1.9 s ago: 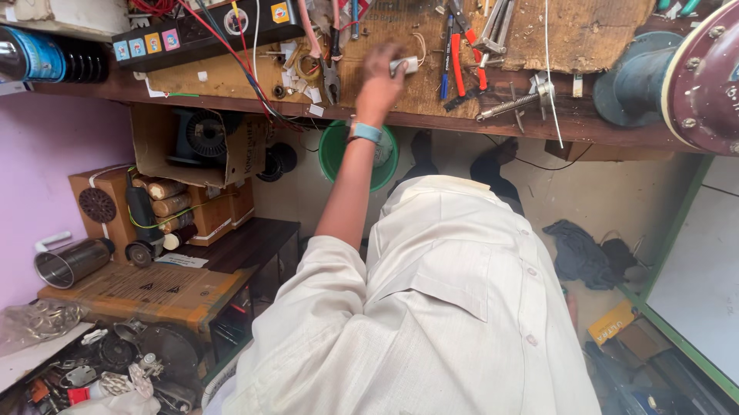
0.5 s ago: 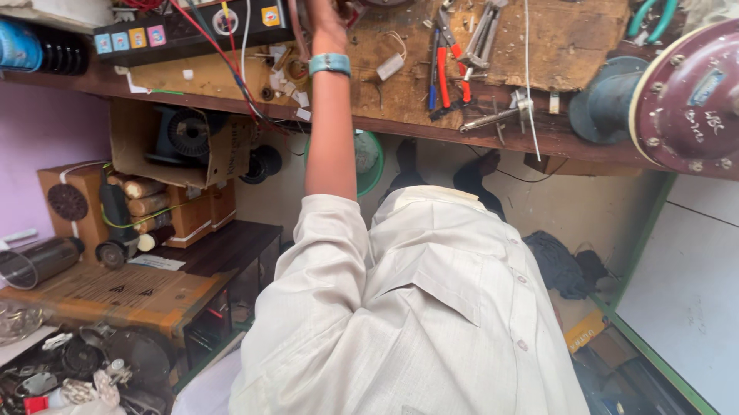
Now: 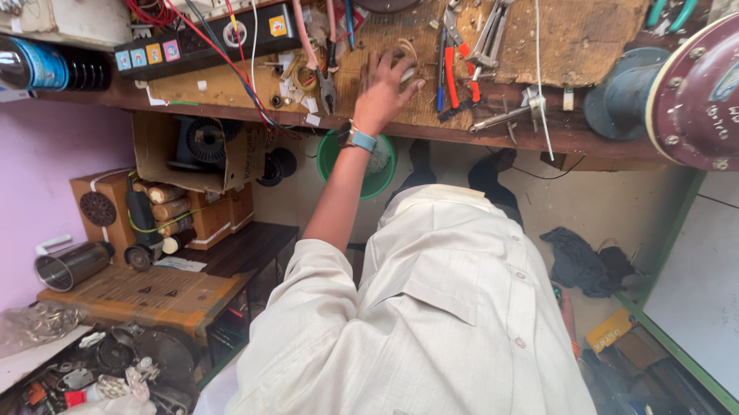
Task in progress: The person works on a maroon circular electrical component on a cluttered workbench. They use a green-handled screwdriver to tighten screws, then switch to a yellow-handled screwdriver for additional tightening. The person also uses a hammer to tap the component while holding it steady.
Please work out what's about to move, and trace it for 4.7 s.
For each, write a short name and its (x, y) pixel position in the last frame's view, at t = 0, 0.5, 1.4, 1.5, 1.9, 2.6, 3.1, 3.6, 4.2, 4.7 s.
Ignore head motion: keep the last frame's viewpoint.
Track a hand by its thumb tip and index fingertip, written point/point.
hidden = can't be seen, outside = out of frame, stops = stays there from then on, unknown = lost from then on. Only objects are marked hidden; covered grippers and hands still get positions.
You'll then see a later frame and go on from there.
small white capacitor with wires: (406, 71) (409, 37) (440, 6) (438, 10) (388, 38) (374, 37) stops
green-handled screwdriver: hidden (540, 291) (537, 296) (541, 294) (577, 302) (655, 276) outside outside outside outside
maroon circular fan motor: (704, 98) (704, 98) (704, 98) (704, 98) (704, 98) (704, 98) (704, 98) (704, 98) (704, 98) (675, 80)
left hand: (421, 72)/(416, 50) outside (441, 0)/outside (433, 2)/outside (382, 27)/(381, 18) (559, 208)/(568, 194) outside (727, 184)/(727, 171) outside outside
right hand: (541, 284)/(547, 266) (533, 280)/(544, 264) (535, 285)/(544, 268) (537, 283)/(545, 266) (570, 287)/(582, 276) (623, 269)/(634, 247) outside outside outside outside

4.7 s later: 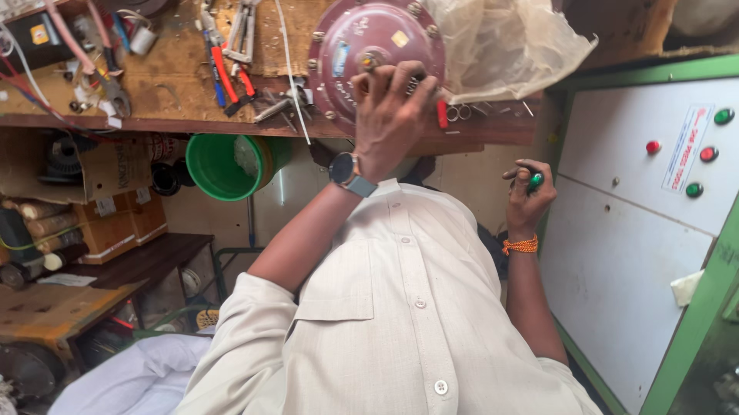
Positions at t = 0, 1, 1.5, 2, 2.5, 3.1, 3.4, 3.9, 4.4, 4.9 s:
green-handled screwdriver: (535, 180) (558, 175) (549, 176) (548, 172) (569, 149) (492, 87) (476, 91) (436, 85) (446, 79) (436, 87)
left hand: (441, 96)/(434, 80) (430, 95)/(439, 73) (429, 100)/(444, 81) (434, 91)/(440, 72) (438, 88)/(436, 72) (442, 84)/(439, 73) (443, 87)/(440, 75) (439, 85)/(440, 67) (443, 86)/(444, 68) (443, 91)/(454, 65)
right hand: (520, 168)/(518, 163) (575, 169)/(560, 170) (565, 169)/(548, 169) (565, 164)/(552, 162) (566, 139)/(610, 118) (480, 80)/(526, 42) (469, 72)/(492, 53) (446, 83)/(443, 53) (453, 72)/(450, 34) (449, 86)/(448, 55)

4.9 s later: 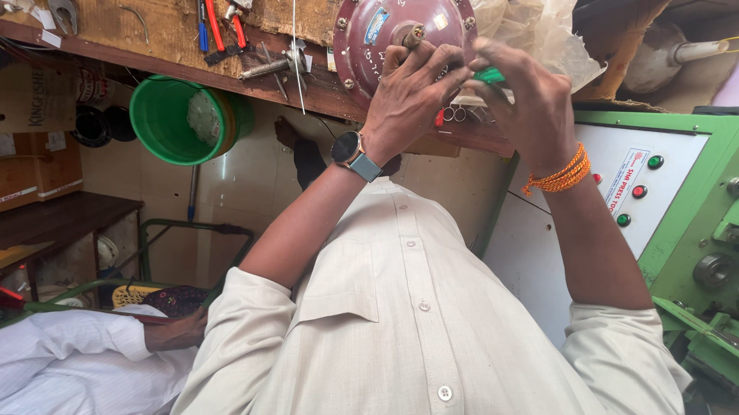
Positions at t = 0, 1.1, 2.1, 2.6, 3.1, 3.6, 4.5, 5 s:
green-handled screwdriver: (486, 76) (532, 159) (512, 156) (471, 113) (458, 117) stops
maroon circular fan motor: (404, 46) (400, 36) (393, 32) (390, 30) (371, 22) (379, 33) (411, 64) (422, 50)
heavy steel bolt-like hammer: (495, 116) (495, 116) (495, 116) (495, 116) (480, 112) (513, 130) outside outside
left hand: (451, 88)/(469, 65) (439, 79)/(439, 52) unknown
right hand: (470, 83)/(484, 50) (476, 89)/(475, 68) (492, 95)/(509, 76) (446, 89)/(451, 71) (474, 71)/(507, 54) (516, 110)/(529, 110) outside outside

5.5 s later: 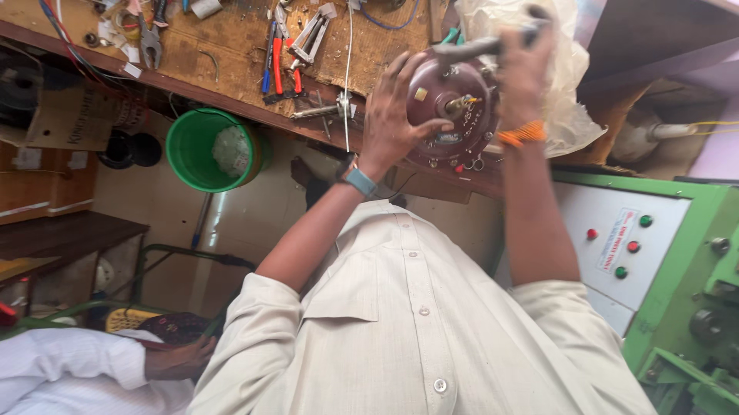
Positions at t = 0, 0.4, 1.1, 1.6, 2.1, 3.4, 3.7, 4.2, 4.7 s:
green-handled screwdriver: (479, 159) (479, 159) (467, 161) (623, 144) (598, 49) (530, 32) (544, 16) (512, 22) (518, 112)
maroon circular fan motor: (445, 110) (421, 115) (399, 88) (410, 94) (417, 99) (426, 100) stops
heavy steel bolt-like hammer: (491, 44) (511, 217) hidden hidden hidden hidden hidden hidden hidden
left hand: (453, 130)/(417, 53) (443, 126)/(413, 65) (439, 99)/(438, 55) (442, 100)/(457, 85) (428, 104)/(438, 81) (449, 120)/(445, 46) (458, 113)/(441, 44) (457, 110)/(438, 46) (449, 112)/(429, 67)
right hand: (517, 33)/(540, 20) (532, 207)/(536, 208) (435, 167)/(444, 148) (587, 143)/(584, 136) (524, 63)/(577, 39) (495, 64)/(513, 40) (501, 60)/(524, 30) (494, 58)/(515, 33) (502, 113)/(549, 93)

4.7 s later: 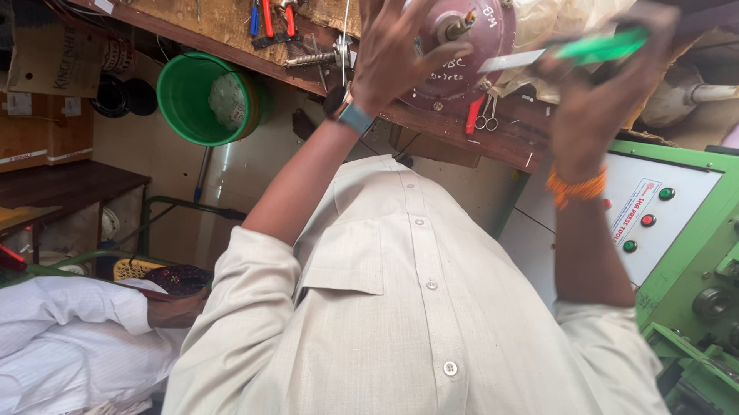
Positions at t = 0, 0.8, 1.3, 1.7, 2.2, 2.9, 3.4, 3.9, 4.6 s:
green-handled screwdriver: (572, 52) (478, 94) (474, 95) (470, 88) (469, 101) hidden hidden hidden hidden
maroon circular fan motor: (445, 46) (451, 34) (460, 14) (436, 14) (424, 14) (420, 17) (420, 17) (440, 26) (428, 46)
long yellow-handled screwdriver: hidden hidden hidden hidden hidden hidden (621, 34) outside outside
left hand: (469, 57)/outside (436, 110)/(442, 97) (446, 101)/(456, 70) (426, 104)/(438, 31) (415, 105)/(437, 55) (345, 148)/(346, 131) (374, 140)/(373, 123) outside outside
right hand: (534, 60)/(598, 33) (458, 99)/(482, 81) (457, 107)/(465, 72) (447, 95)/(464, 62) (449, 113)/(471, 96) (654, 82)/(651, 72) (622, 41)/(648, 18) outside outside

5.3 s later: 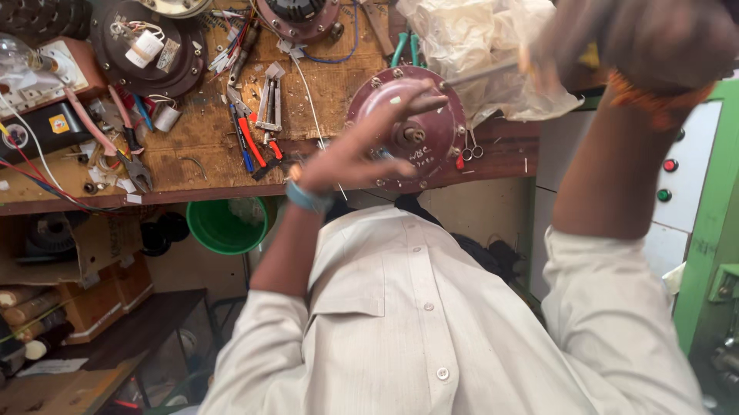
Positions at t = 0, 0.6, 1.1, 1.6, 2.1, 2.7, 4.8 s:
maroon circular fan motor: (406, 129) (406, 129) (406, 130) (406, 124) (414, 133) (405, 125) (409, 108)
long yellow-handled screwdriver: (566, 58) (569, 72) (514, 89) (625, 50) (641, 129) (601, 181) (637, 171)
left hand: (416, 175)/(428, 85) (440, 148)/(439, 134) (436, 147)/(434, 125) (444, 122)/(427, 108) (443, 115)/(391, 80) (445, 151)/(457, 138) (437, 90)/(406, 88)
right hand: (695, 45)/(707, 26) (660, 122)/(661, 130) (630, 119)/(621, 118) outside outside (663, 233)/(680, 216) outside

